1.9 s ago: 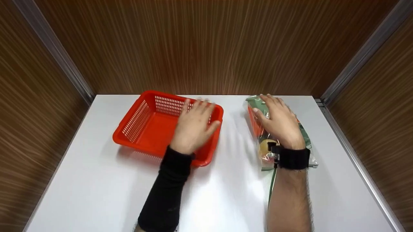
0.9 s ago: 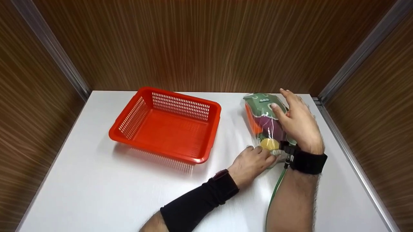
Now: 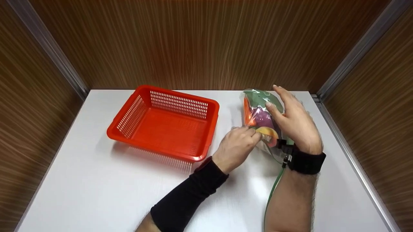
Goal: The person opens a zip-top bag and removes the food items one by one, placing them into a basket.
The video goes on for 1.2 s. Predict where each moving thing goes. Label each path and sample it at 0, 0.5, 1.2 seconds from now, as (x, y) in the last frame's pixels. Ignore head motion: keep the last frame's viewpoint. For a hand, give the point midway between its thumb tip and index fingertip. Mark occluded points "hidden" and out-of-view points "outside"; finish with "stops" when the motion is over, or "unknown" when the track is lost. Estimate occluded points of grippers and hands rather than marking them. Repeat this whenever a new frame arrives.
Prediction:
clear zip-top bag with green trim: (265, 124) (257, 123) (243, 119)
yellow-red peach: (266, 136) (255, 131) (236, 124)
left hand: (259, 136) (245, 121) (230, 110)
right hand: (272, 94) (258, 109) (249, 125)

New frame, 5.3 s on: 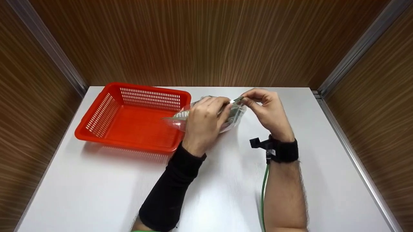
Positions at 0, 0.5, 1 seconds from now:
clear zip-top bag with green trim: (218, 114) (222, 111) (223, 105)
left hand: (234, 102) (219, 98) (203, 92)
right hand: (244, 98) (257, 89) (266, 85)

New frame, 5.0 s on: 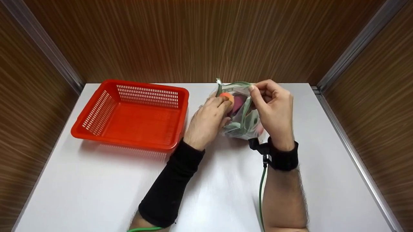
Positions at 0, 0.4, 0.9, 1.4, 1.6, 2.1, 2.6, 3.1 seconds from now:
clear zip-top bag with green trim: (240, 112) (237, 116) (232, 120) (231, 122) (230, 120) (235, 117) stops
yellow-red peach: (225, 102) (223, 105) (218, 110) (218, 111) (218, 111) (217, 103) (180, 89) (166, 93)
left hand: (233, 110) (228, 108) (223, 108) (220, 110) (221, 108) (220, 100) (184, 87) (170, 91)
right hand: (253, 88) (243, 96) (229, 104) (230, 103) (232, 101) (242, 93) (247, 90) (247, 90)

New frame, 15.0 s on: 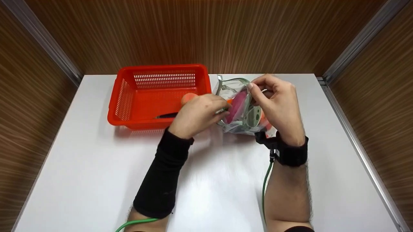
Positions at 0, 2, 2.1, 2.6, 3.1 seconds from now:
orange carrot with green top: (230, 102) (230, 102) (230, 102) (253, 118) hidden

